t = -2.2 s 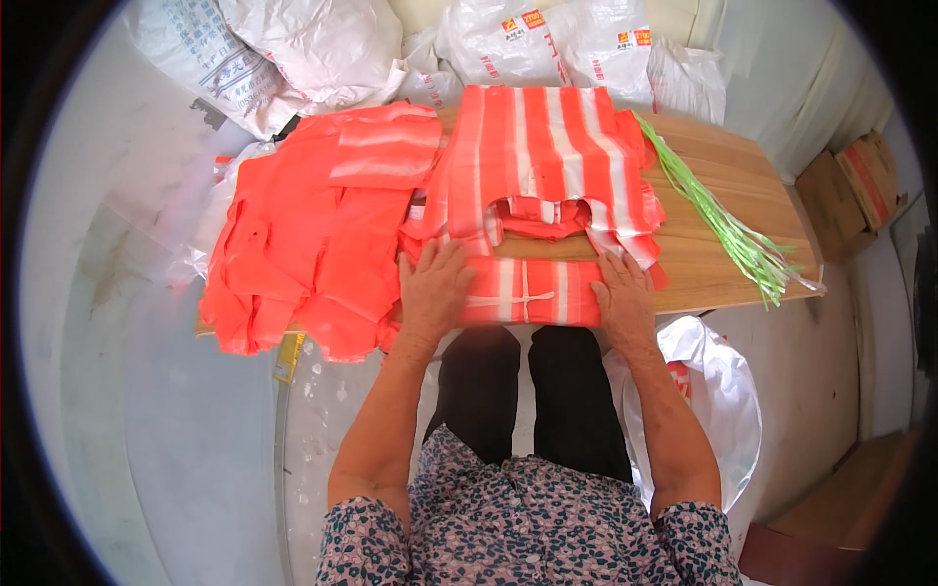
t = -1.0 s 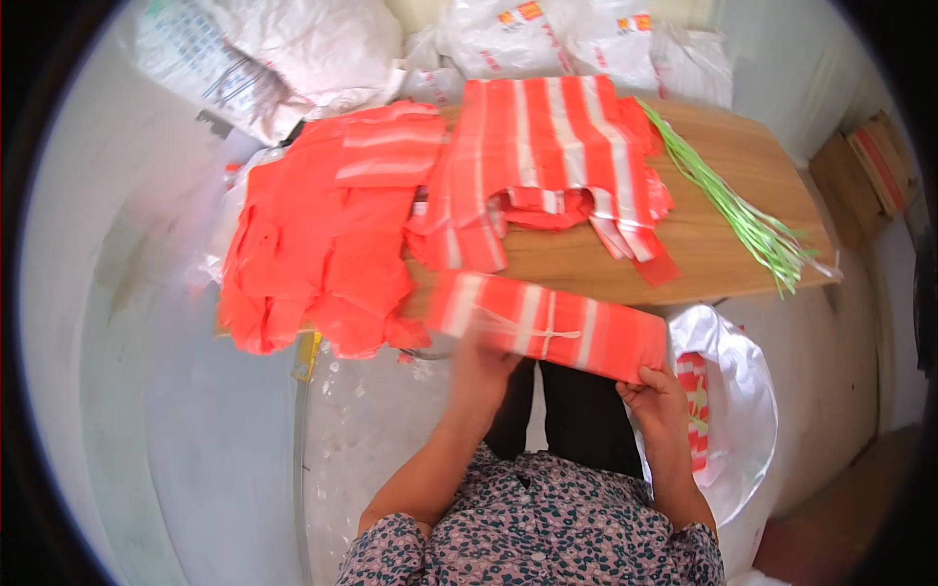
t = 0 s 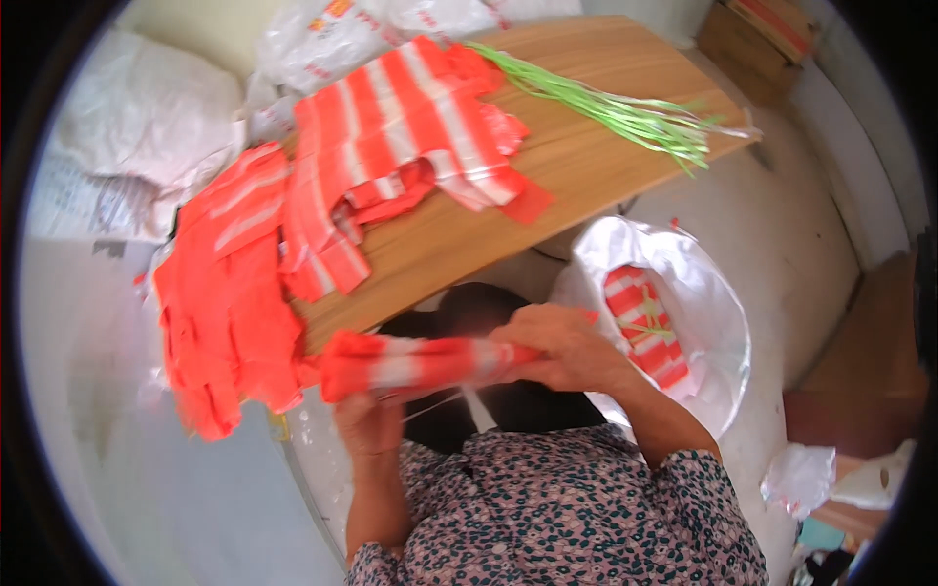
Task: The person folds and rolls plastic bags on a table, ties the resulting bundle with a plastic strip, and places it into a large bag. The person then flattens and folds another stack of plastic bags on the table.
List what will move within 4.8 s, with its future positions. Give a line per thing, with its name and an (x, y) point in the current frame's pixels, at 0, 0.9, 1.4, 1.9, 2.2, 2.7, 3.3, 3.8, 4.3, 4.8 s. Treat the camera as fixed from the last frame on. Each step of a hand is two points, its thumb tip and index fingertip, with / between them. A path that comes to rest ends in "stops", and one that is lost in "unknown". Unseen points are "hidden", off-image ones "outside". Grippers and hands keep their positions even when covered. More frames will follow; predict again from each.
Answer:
tied bundle of red-and-white striped plastic bags: (440, 363) (649, 325) (623, 335) (619, 334) (619, 335) (619, 335) (619, 335) (609, 340) (607, 338) (612, 326)
left hand: (365, 402)/(352, 341) (414, 329)/(413, 321) (416, 329)/(414, 322) (419, 330)/(418, 321) (420, 330)/(419, 323) (418, 330)/(418, 323) (418, 330)/(419, 322) (418, 331)/(419, 322) (418, 330)/(418, 322) (426, 329)/(426, 320)
right hand: (507, 377)/(495, 330) (656, 340)/(661, 335) (622, 337)/(628, 331) (617, 339)/(622, 334) (637, 328)/(644, 329) (632, 338)/(642, 334) (658, 334)/(662, 332) (597, 345)/(616, 309) (600, 346)/(620, 329) (602, 350)/(607, 337)

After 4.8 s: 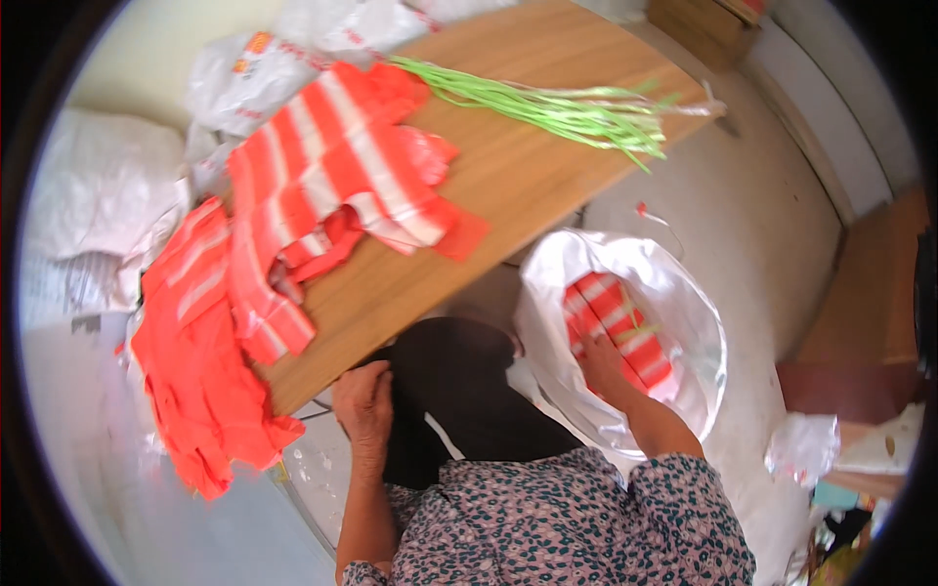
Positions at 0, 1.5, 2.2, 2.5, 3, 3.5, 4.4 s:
left hand: (385, 375)/(383, 367) (402, 364)/(401, 360) stops
right hand: (579, 357)/(582, 344) (350, 194)/(340, 154) (340, 225)/(329, 216) (343, 210)/(338, 200) (361, 204)/(368, 199) (370, 221)/(371, 215) (373, 224)/(373, 210)

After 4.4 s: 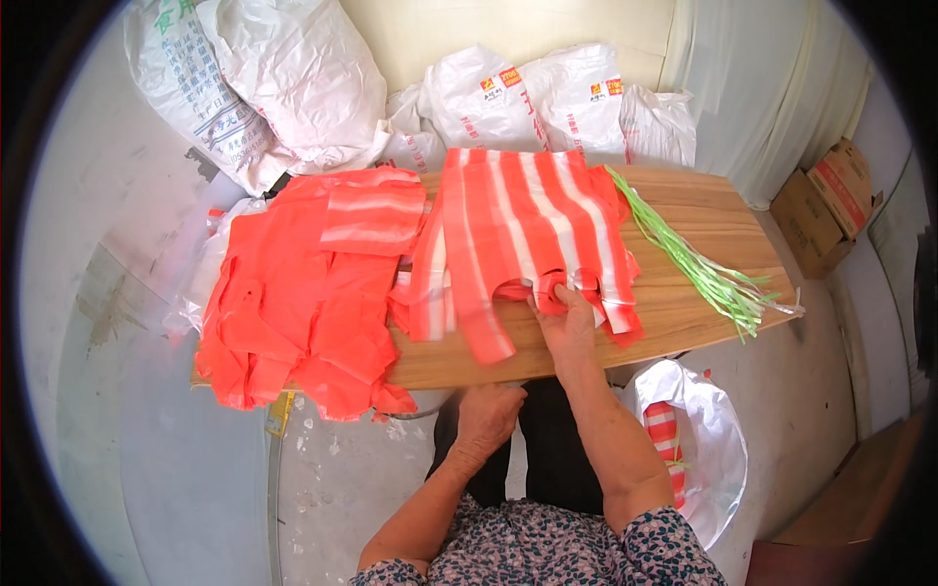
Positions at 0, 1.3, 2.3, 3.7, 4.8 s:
thin stack of red-and-white striped plastic bags: (529, 224) (540, 256) (537, 255) (540, 262) (539, 277)
left hand: (515, 402)/(520, 398) (546, 348)/(541, 339) (526, 335)/(515, 318) (472, 314)/(462, 304) (470, 312)/(467, 303)
right hand: (559, 286)/(561, 276) (585, 336)/(560, 333) (564, 342)/(547, 335) (598, 338)/(589, 322) (577, 346)/(574, 333)

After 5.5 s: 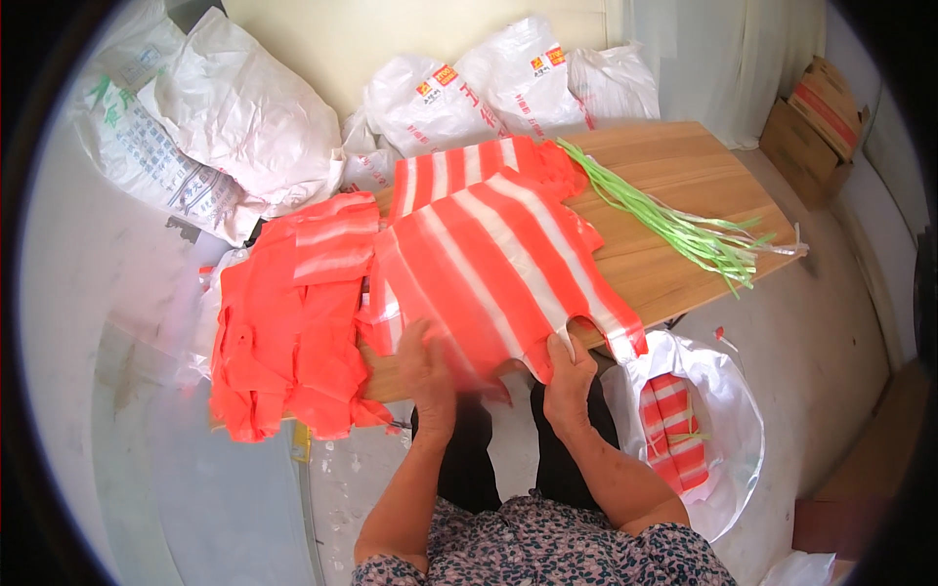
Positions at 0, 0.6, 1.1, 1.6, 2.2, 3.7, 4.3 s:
thin stack of red-and-white striped plastic bags: (495, 275) (488, 270) (497, 270) (502, 269) (502, 271) (514, 246) (433, 320)
left hand: (443, 338)/(435, 321) (481, 248)/(466, 222) (482, 233)/(471, 217) (514, 246)/(501, 218) (498, 314)/(496, 282) (463, 361)/(448, 324) (370, 327)/(382, 306)
right hand: (554, 338)/(546, 332) (567, 340)/(559, 331) (563, 343)/(558, 331) (556, 341)/(550, 332) (554, 337)/(550, 326) (546, 128)/(546, 124) (522, 183)/(497, 188)

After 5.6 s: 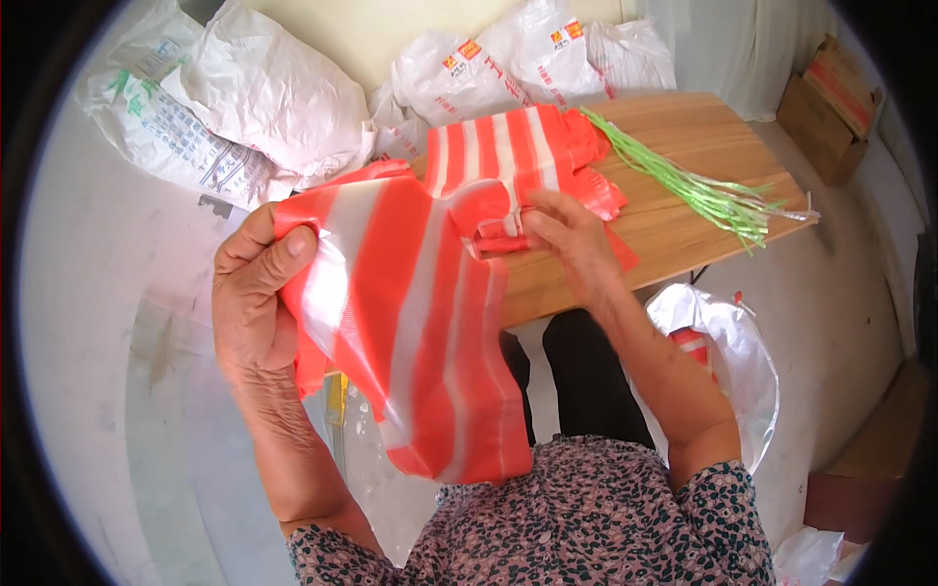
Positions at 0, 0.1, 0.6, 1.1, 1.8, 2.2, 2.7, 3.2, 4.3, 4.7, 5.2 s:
thin stack of red-and-white striped plastic bags: (410, 315) (416, 313) (410, 320) (434, 322) (441, 331) (463, 302) (433, 174) (507, 270) stops
left hand: (301, 235)/(309, 205) (296, 237)/(301, 210) (265, 267)/(269, 245) (304, 307)/(296, 285) (344, 333)/(333, 306) (347, 309)/(340, 291) (308, 190)/(307, 186) (432, 350)/(434, 349) (441, 357)/(435, 354) (444, 361)/(438, 351) (515, 343)/(496, 317)
right hand: (529, 221)/(524, 209) (540, 263)/(532, 264) (511, 302)/(511, 265) (564, 278)/(553, 252) (590, 260)/(583, 224) (604, 217)/(589, 202) (593, 101)/(587, 87) (614, 324)/(611, 319) (607, 321)/(601, 314) (605, 325)/(601, 314) (593, 326)/(598, 310)

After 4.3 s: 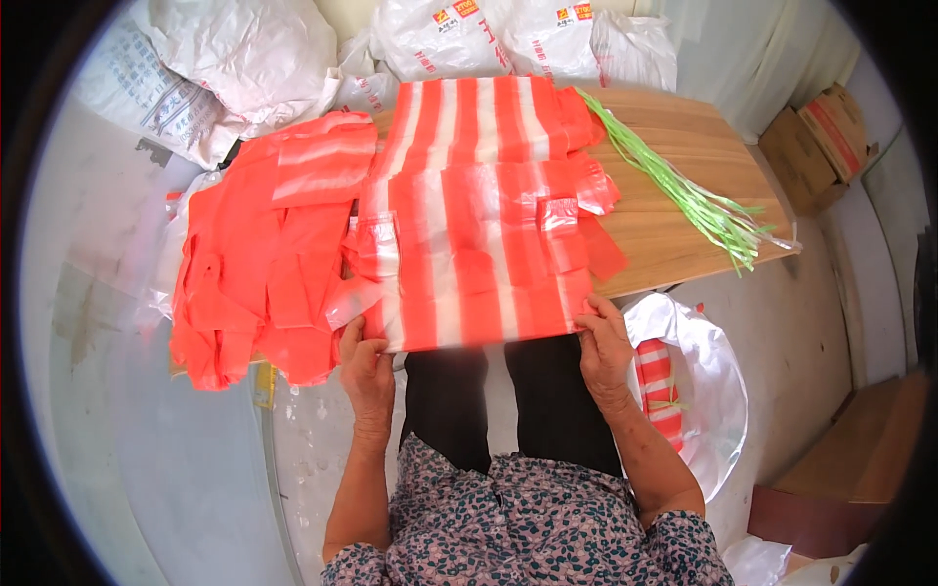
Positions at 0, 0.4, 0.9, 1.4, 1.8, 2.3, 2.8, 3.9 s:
left hand: (385, 350)/(379, 345) (389, 355)/(383, 343) (476, 342)/(456, 308) (487, 336)/(463, 305) (485, 330)/(469, 301) (490, 321)/(484, 290) (508, 291)/(502, 242) (520, 261)/(520, 243)
right hand: (583, 326)/(579, 318) (579, 329)/(578, 317) (568, 330)/(577, 314) (564, 229)/(570, 192) (566, 226)/(569, 200) (561, 229)/(567, 210) (563, 240)/(566, 226) (561, 295)/(559, 275)

